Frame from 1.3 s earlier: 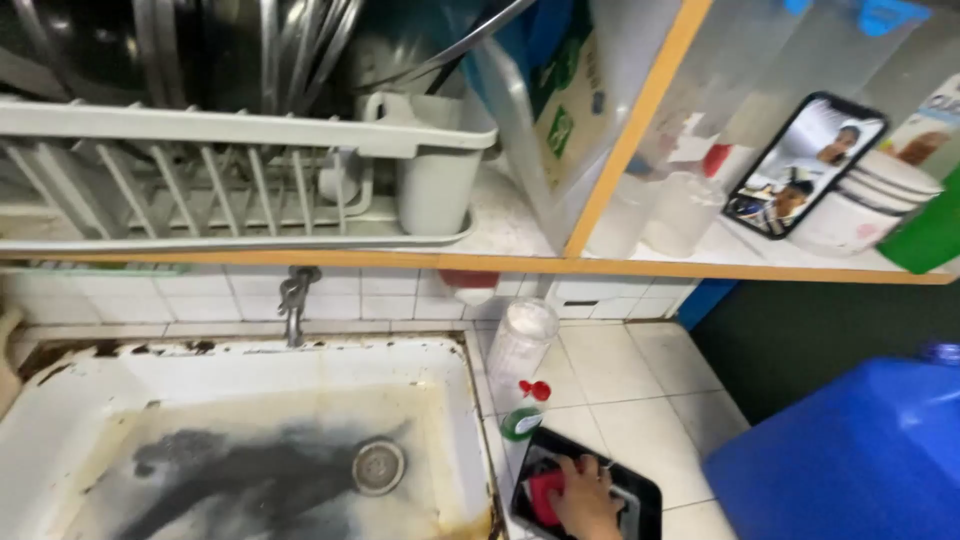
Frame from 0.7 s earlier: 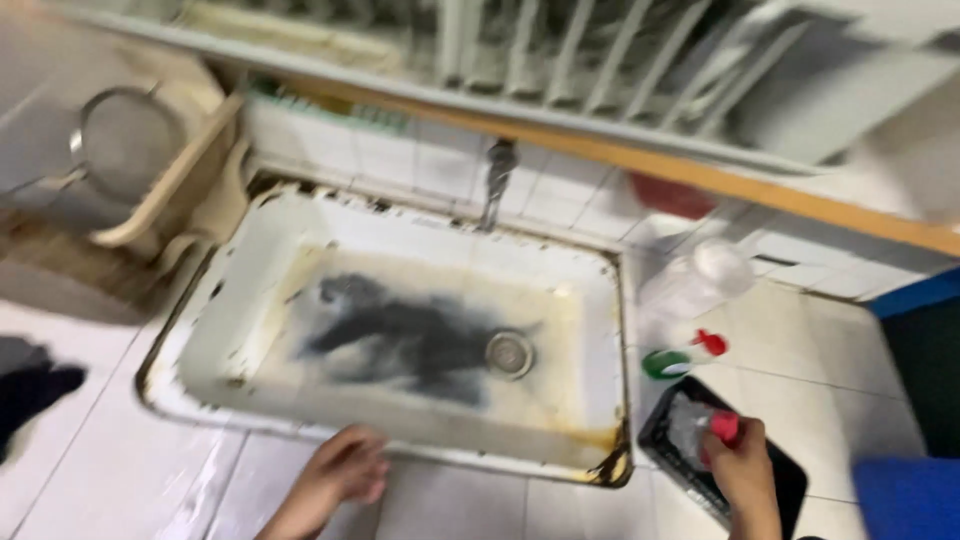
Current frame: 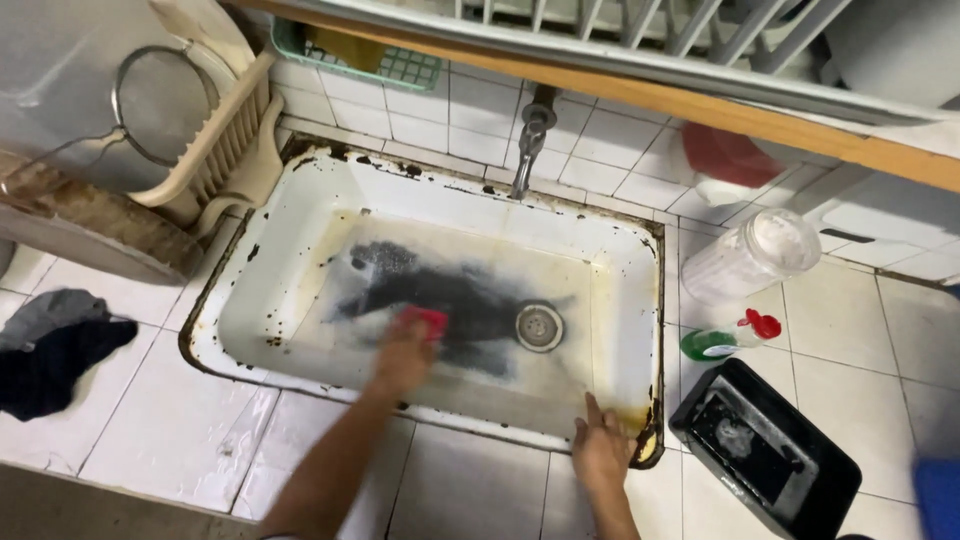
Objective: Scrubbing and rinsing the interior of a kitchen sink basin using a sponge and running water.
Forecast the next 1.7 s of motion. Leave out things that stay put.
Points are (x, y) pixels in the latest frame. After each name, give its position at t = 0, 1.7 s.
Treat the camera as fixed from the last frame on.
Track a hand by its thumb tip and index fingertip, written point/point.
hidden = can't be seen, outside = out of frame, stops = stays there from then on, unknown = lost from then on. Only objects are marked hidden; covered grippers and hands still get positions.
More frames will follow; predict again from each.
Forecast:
red sponge with grey scouring side: (423, 322) (508, 428)
large clear plastic sheet: (413, 357) (445, 349)
left hand: (440, 344)/(434, 335) (488, 439)/(515, 427)
right hand: (581, 417)/(593, 391) (619, 446)/(617, 425)

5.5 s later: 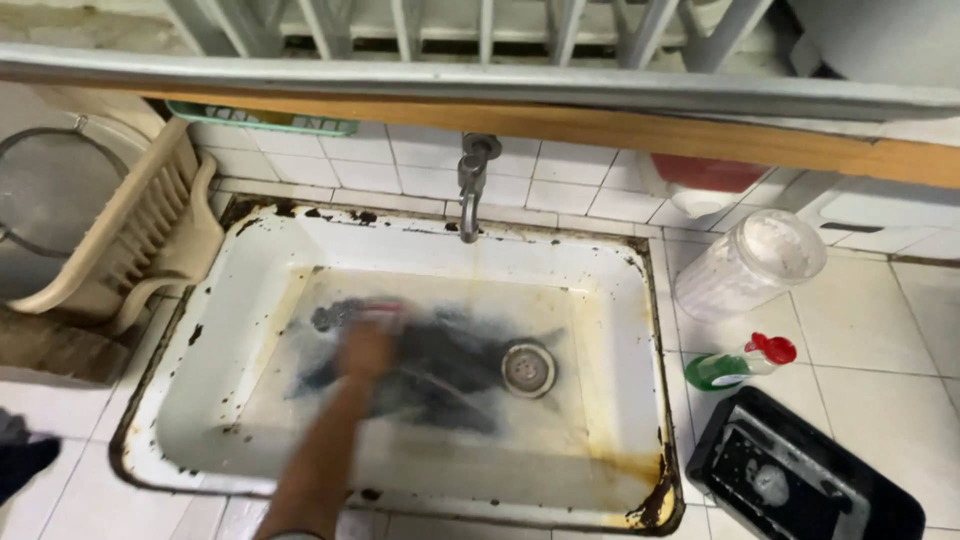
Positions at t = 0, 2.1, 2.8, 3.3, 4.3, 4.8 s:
red sponge with grey scouring side: (381, 315) (391, 476) (276, 402) (464, 310) (505, 317) (500, 464)
large clear plastic sheet: hidden (379, 437) (343, 421) (343, 421) (395, 413) (387, 413)
metal faucet lever handle: (471, 174) (471, 174) (495, 170) (519, 175) stops
left hand: (389, 340)/(393, 323) (390, 511)/(409, 477) (274, 433)/(290, 394) (470, 288)/(467, 266) (508, 339)/(520, 296) (500, 474)/(503, 454)

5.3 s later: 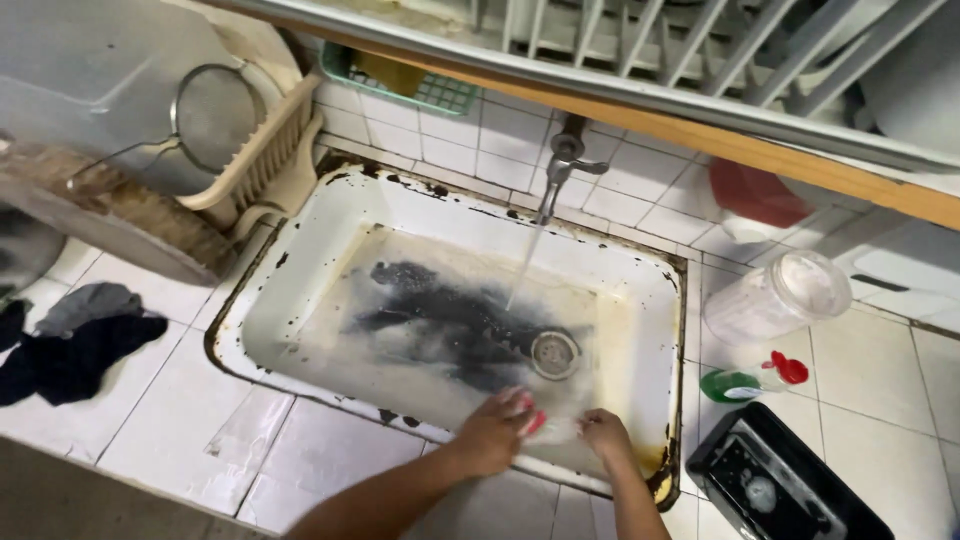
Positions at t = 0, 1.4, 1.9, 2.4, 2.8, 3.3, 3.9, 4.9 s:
red sponge with grey scouring side: (523, 414) (324, 275) (448, 323) (502, 269) (401, 237) (569, 289) (563, 327) (379, 363)
large clear plastic sheet: (413, 368) (396, 383) (403, 376) (430, 356) (436, 355) (433, 356) (427, 359) (399, 374)
left hand: (519, 420)/(527, 400) (352, 293)/(340, 269) (452, 339)/(452, 332) (509, 288)/(512, 270) (407, 250)/(416, 232) (574, 305)/(576, 288) (556, 340)/(560, 334) (393, 377)/(403, 364)
right hand: (582, 419)/(577, 419) (559, 436)/(559, 430) (560, 430)/(557, 423) (575, 436)/(578, 436) (573, 436)/(578, 437) (567, 435)/(575, 432) (569, 428)/(571, 427) (573, 429)/(566, 426)

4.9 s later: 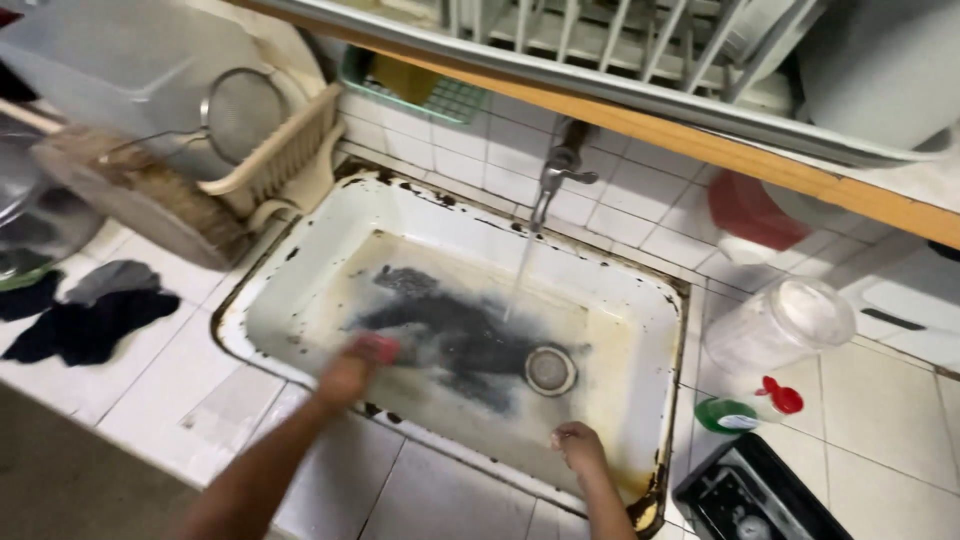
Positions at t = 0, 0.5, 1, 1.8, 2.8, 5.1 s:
red sponge with grey scouring side: (375, 349) (499, 441) (252, 372) (580, 521) (587, 412) (512, 243)
large clear plastic sheet: (398, 369) (418, 374) stops
left hand: (386, 363)/(399, 353) (488, 457)/(509, 436) (237, 391)/(247, 391) (564, 534)/(582, 526) (573, 427)/(587, 425) (539, 248)/(524, 253)
right hand: (560, 436)/(554, 433) (593, 480)/(601, 463) outside (497, 515)/(525, 489) (514, 522)/(540, 487) unknown

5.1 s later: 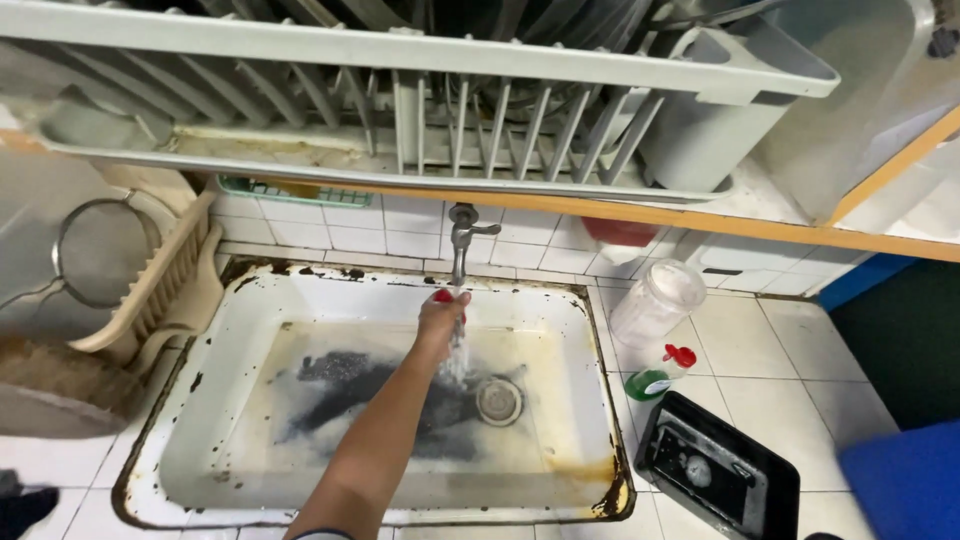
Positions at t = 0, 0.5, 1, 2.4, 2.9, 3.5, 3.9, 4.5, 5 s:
red sponge with grey scouring side: (444, 300) (315, 433) (240, 434) (203, 425) (180, 410) (165, 402) (172, 390) (220, 471) outside
large clear plastic sheet: (387, 438) (342, 433) (384, 426) (388, 417) (423, 392) (450, 364) (452, 365) (477, 339) (406, 334)
left hand: (469, 297)/(457, 306) (337, 435)/(331, 406) (253, 443)/(241, 420) (229, 458)/(230, 407) (201, 393)/(200, 376) (174, 382)/(177, 361) (170, 376)/(181, 354) (222, 446)/(234, 424) outside/(344, 532)

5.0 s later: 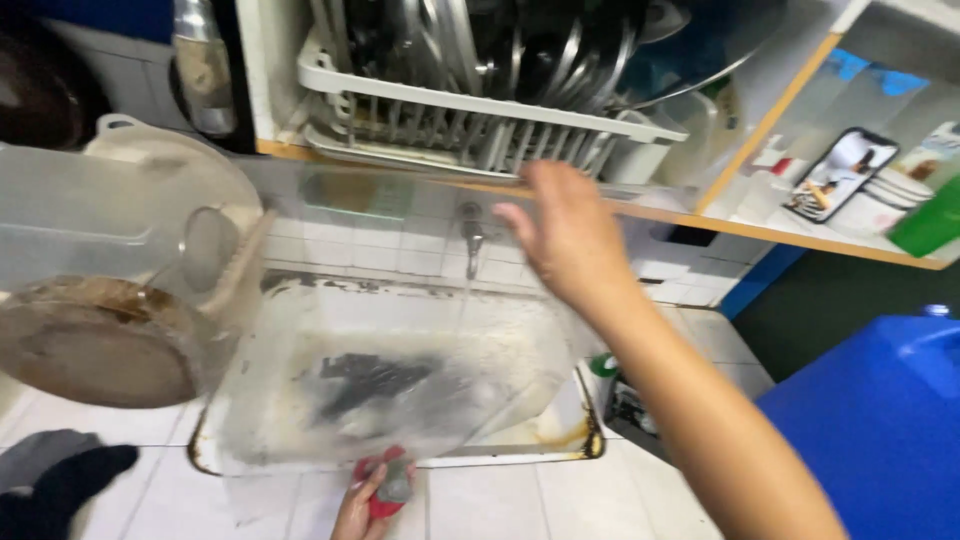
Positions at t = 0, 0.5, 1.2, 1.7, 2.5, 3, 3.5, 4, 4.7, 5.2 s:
red sponge with grey scouring side: (386, 480) (412, 483) outside (452, 488) outside (360, 444) (509, 418) (448, 466) (456, 463) (458, 483)
large clear plastic sheet: (420, 315) (375, 326) (404, 459) (513, 358) (411, 432) (411, 432) (417, 444) (397, 456) (382, 470) (387, 467)
left hand: (383, 463)/(390, 449) (407, 478)/(412, 456) outside (434, 456)/(439, 459) outside/(377, 527) (380, 443)/(368, 420) (503, 430)/(516, 411) (473, 497)/(453, 485) (448, 493)/(450, 451) (452, 514)/(459, 473)
right hand: (495, 210)/(521, 181) (559, 308)/(588, 256) (406, 357)/(388, 321) (724, 484)/(686, 417) outside (562, 499)/(568, 474) (550, 485)/(569, 457) (568, 475)/(572, 455) (539, 488)/(544, 452) (546, 483)/(551, 442)

